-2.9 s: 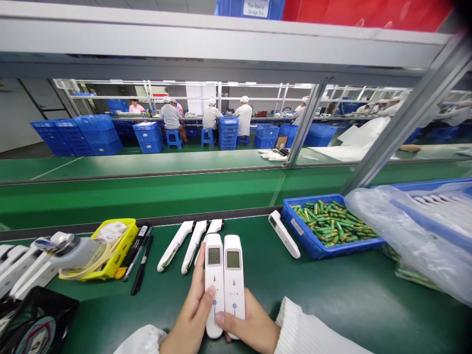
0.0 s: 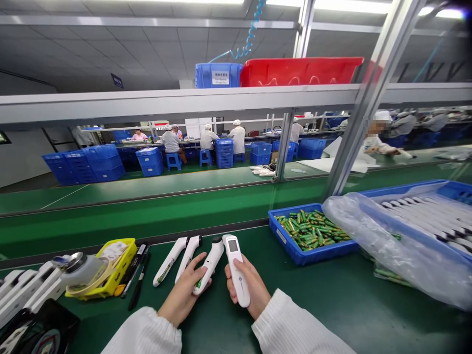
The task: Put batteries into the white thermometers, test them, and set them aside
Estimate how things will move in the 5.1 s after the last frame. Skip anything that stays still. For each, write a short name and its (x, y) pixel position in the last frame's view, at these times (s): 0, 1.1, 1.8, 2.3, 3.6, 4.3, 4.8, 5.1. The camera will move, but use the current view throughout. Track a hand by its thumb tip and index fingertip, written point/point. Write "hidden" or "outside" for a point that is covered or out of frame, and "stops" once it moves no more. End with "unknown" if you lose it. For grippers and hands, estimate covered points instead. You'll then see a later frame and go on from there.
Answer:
white infrared thermometer: (237, 269) (227, 273) (216, 271) (216, 274) (204, 281) (204, 282) (208, 284) (209, 285)
white infrared thermometer: (209, 265) (198, 292) (203, 292) (201, 292) (192, 286) (192, 287) (196, 290) (197, 290)
left hand: (207, 265)/(210, 254) (198, 273)/(193, 257) (205, 284)/(192, 256) (202, 283)/(191, 255) (202, 283)/(177, 253) (202, 283)/(180, 254) (206, 285)/(184, 257) (206, 285)/(183, 256)
right hand: (233, 256)/(231, 260) (225, 262)/(226, 268) (214, 281)/(210, 274) (219, 280)/(211, 273) (204, 297)/(213, 316) (199, 307)/(200, 319) (192, 320)/(198, 324) (191, 324)/(199, 324)

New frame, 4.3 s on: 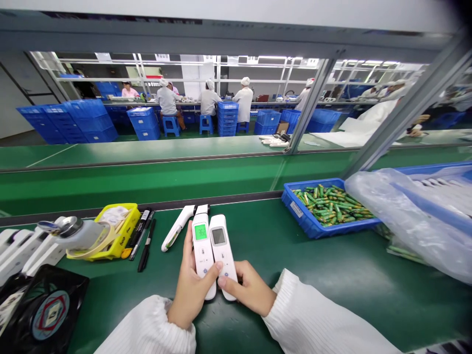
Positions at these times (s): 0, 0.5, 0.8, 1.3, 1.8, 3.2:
white infrared thermometer: (223, 257) (227, 258) (227, 258) (236, 256) (235, 258) (243, 262)
white infrared thermometer: (204, 255) (208, 257) (209, 258) (216, 258) (216, 258) (219, 274)
left hand: (219, 256)/(191, 224) (223, 258)/(194, 226) (225, 258)/(194, 226) (217, 254)/(200, 227) (216, 256)/(206, 226) (224, 280)/(207, 227)
right hand: (217, 279)/(215, 286) (210, 290)/(213, 290) (208, 292)/(214, 290) (216, 284)/(210, 273) (217, 286)/(208, 270) (223, 293)/(215, 282)

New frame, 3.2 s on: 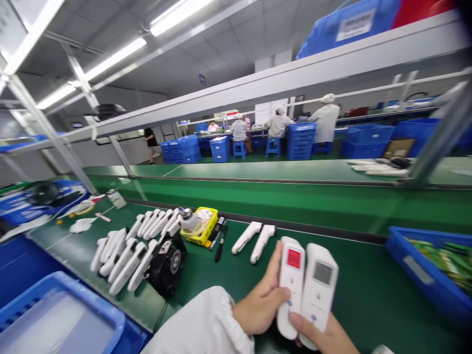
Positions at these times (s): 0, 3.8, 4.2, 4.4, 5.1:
white infrared thermometer: (262, 243) (262, 242) (278, 252) (307, 263) (321, 282)
white infrared thermometer: (246, 237) (246, 237) (243, 236) (250, 237) (270, 274)
left hand: (296, 292)/(280, 242) (143, 206)/(151, 195) (248, 251)/(256, 241) (260, 252)/(260, 243) (280, 263)/(290, 275)
right hand: (291, 311)/(282, 302) (251, 257)/(249, 250) (277, 260)/(276, 259) (310, 279)/(305, 253) (317, 274)/(305, 267)

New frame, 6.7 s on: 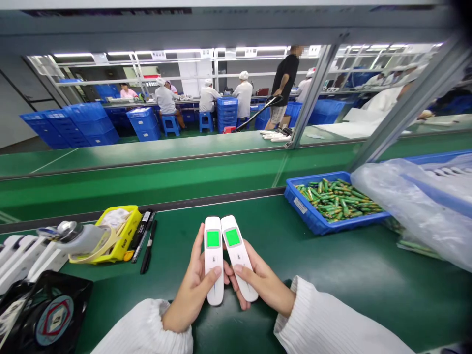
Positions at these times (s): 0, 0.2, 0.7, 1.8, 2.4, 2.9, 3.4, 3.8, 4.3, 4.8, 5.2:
white infrared thermometer: (239, 258) (239, 259) (238, 258) (234, 252) (221, 258) (222, 261) (227, 262) (228, 264) (234, 260) (236, 265) (239, 267)
white infrared thermometer: (214, 260) (214, 259) (214, 259) (208, 257) (204, 256) (205, 259) (209, 261) (209, 261) (214, 258) (215, 258) (219, 259)
left hand: (219, 261)/(201, 227) (219, 262)/(201, 228) (220, 262)/(200, 228) (214, 256)/(196, 225) (218, 262)/(186, 227) (218, 261)/(190, 230) (225, 263)/(194, 230) (225, 264)/(196, 230) (209, 255)/(196, 228) (208, 260)/(198, 230) (212, 264)/(205, 232)
right hand: (234, 263)/(226, 242) (238, 260)/(228, 240) (238, 262)/(227, 243) (235, 267)/(223, 241) (220, 280)/(228, 295) (219, 280)/(220, 294) (212, 291)/(212, 291) (207, 300)/(209, 291) (215, 293)/(210, 280) (218, 296)/(207, 273) (220, 299)/(213, 272)

